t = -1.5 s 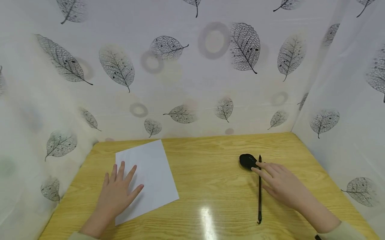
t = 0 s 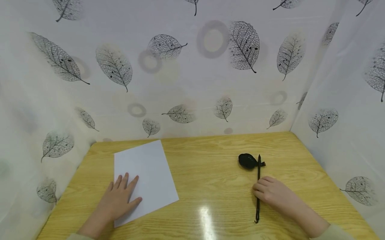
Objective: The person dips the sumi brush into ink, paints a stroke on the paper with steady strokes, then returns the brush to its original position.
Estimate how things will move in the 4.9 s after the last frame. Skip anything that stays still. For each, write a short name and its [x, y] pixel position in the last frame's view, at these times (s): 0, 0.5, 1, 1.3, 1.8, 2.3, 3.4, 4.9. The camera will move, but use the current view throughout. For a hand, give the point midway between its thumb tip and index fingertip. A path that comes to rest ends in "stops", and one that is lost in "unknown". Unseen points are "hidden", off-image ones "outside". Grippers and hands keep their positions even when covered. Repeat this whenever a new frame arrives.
white sheet of paper: [144, 180] [150, 181] [157, 179] [164, 178] [172, 176] hidden [194, 174] [196, 172]
dark sumi brush: [259, 188] [258, 189] [258, 188] [258, 188] [258, 186] [260, 181] [265, 168] [266, 156]
left hand: [140, 188] [147, 188] [154, 188] [160, 187] [167, 185] unknown
right hand: [256, 192] [258, 193] [256, 194] [256, 194] [256, 191] [259, 185] [267, 167] [261, 157]

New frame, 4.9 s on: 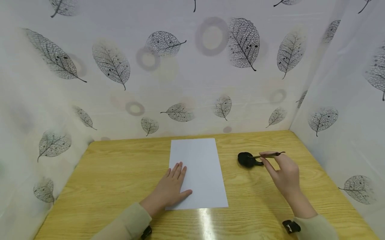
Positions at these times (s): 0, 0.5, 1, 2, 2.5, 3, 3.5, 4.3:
dark sumi brush: [266, 155] [271, 153] [277, 154] [281, 150] [281, 151] [285, 151] [292, 150] [291, 151]
right hand: [261, 156] [267, 154] [273, 154] [279, 150] [279, 150] [284, 150] [289, 150] [290, 150]

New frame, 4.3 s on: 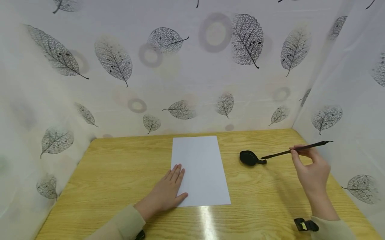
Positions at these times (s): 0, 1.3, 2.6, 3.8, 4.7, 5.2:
dark sumi brush: [295, 150] [289, 150] [295, 147] [270, 139] [247, 138] [233, 141]
right hand: [294, 149] [288, 148] [293, 146] [269, 138] [247, 136] [233, 140]

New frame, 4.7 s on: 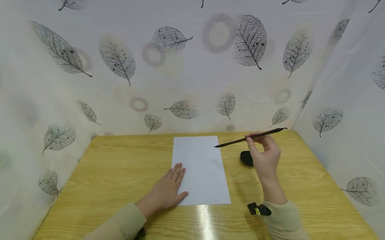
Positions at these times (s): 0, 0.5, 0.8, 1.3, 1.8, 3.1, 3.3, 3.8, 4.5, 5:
dark sumi brush: [248, 138] [235, 141] [229, 143] [220, 146] [212, 146] [206, 146] stops
right hand: [248, 136] [235, 140] [229, 142] [220, 144] [212, 144] [204, 146] stops

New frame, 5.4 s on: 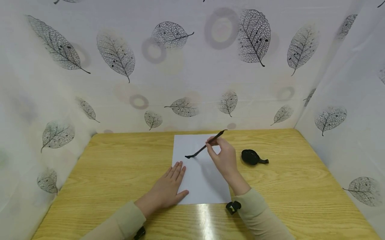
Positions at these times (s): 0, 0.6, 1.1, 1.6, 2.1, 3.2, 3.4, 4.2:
dark sumi brush: [208, 143] [214, 144] [223, 143] [229, 143] [234, 144] [235, 145] [236, 145] [234, 142]
right hand: [207, 142] [214, 142] [222, 141] [228, 142] [232, 143] stops

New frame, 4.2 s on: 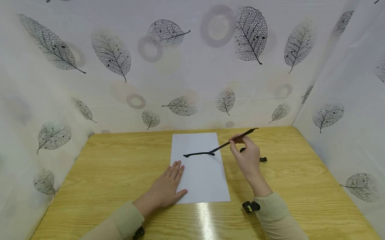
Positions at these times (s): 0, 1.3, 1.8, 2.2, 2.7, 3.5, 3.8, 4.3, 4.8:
dark sumi brush: [232, 141] [244, 136] [253, 139] [256, 143] [258, 153] [259, 166] [259, 168] [258, 172] [258, 177]
right hand: [231, 140] [243, 134] [249, 137] [253, 140] [257, 151] [259, 166] [259, 170] [258, 175] [257, 183]

